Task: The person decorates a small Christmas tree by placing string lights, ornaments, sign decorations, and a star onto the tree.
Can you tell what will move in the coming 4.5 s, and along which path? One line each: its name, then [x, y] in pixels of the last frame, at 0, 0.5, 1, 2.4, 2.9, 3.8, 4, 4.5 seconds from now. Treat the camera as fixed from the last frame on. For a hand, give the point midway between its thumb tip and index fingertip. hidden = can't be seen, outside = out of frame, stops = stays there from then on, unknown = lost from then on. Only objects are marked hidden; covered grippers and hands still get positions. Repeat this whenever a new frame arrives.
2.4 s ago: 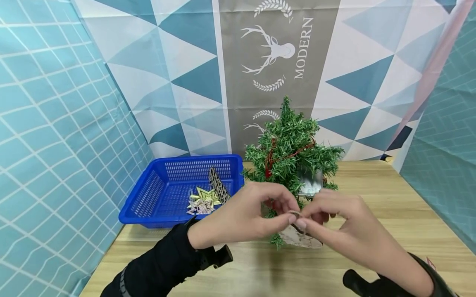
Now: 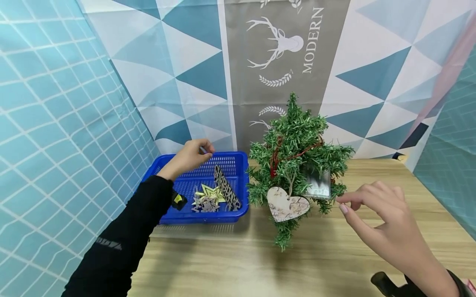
pink glitter star ornament: [205, 204] [205, 204] [205, 204] [253, 267] [282, 290] [294, 282] [304, 278] [322, 268]
left hand: [208, 155] [192, 185] [187, 184] [254, 223] [276, 266] [288, 266] [298, 255] [322, 236]
right hand: [337, 207] [359, 222] [360, 221] [284, 246] [281, 270] [307, 269] [321, 257] [348, 229]

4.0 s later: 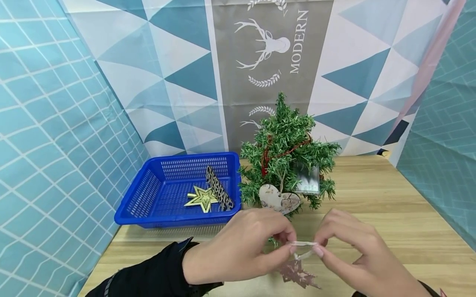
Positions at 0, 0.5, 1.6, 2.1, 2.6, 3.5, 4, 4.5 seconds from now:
small green Christmas tree: [285, 158] [285, 158] [285, 158] [285, 158] [285, 158] [285, 160] [287, 162] [288, 169]
pink glitter star ornament: [297, 273] [316, 264] [338, 199] [342, 201] [328, 206] stops
left hand: [291, 250] [313, 230] [308, 140] [309, 147] [304, 152] [257, 240] [262, 233] [269, 238]
right hand: [313, 251] [338, 222] [332, 145] [334, 156] [337, 162] [293, 246] [288, 260] unknown

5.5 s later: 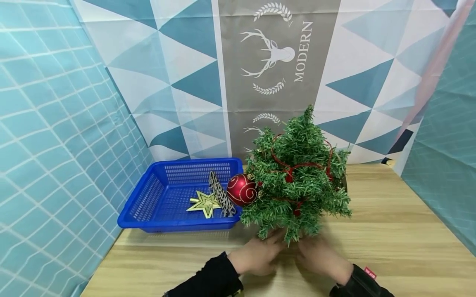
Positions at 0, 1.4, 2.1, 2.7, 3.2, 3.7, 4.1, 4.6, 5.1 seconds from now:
Merry Christmas sign: [222, 195] [217, 197] [174, 159] [203, 204] [258, 242] [298, 249] [294, 212] [291, 201] [290, 204]
left hand: [278, 258] [208, 187] [169, 169] [197, 226] [254, 263] [236, 225] [242, 205] unknown
right hand: [296, 253] [306, 257] [314, 258] [306, 234] [298, 264] [347, 265] [337, 219] [331, 205] [326, 206]

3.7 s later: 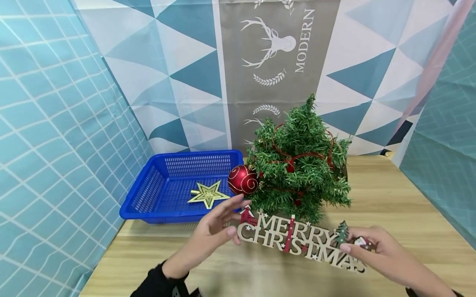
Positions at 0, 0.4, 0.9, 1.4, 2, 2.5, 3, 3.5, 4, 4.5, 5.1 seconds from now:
Merry Christmas sign: [299, 238] [296, 203] [292, 192] [291, 195] stops
left hand: [238, 215] [243, 196] unknown
right hand: [346, 253] [337, 209] [331, 195] [326, 197] [324, 196] [325, 196] [336, 202] [334, 203] [340, 204] [351, 210] [353, 219]

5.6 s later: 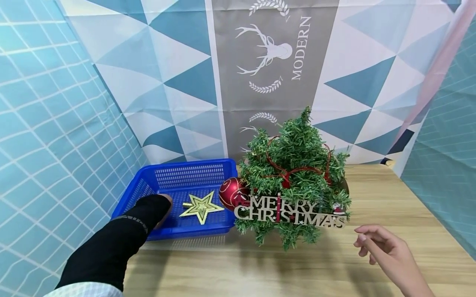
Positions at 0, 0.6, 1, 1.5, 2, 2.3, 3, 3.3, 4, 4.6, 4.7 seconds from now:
small red bauble: hidden [176, 184] [231, 222] [268, 280] [273, 265] [258, 241] [245, 193] [246, 200] [251, 207] stops
left hand: [150, 218] [172, 186] [220, 226] [259, 287] [268, 262] [257, 225] [250, 174] [246, 181] [185, 184] [178, 207] [178, 208]
right hand: [356, 235] [366, 228] [328, 248] [279, 273] [264, 254] [259, 226] [261, 184] [258, 190] [272, 280] [309, 296] [309, 296]

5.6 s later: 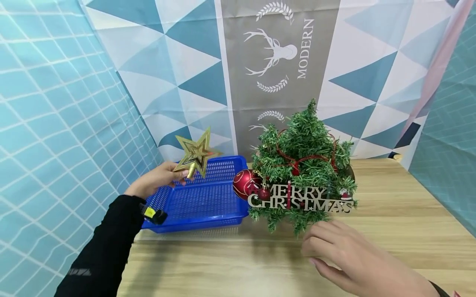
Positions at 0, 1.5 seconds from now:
gold star tree topper: [196, 153] [333, 46]
left hand: [186, 176] [294, 85]
right hand: [300, 262] [336, 94]

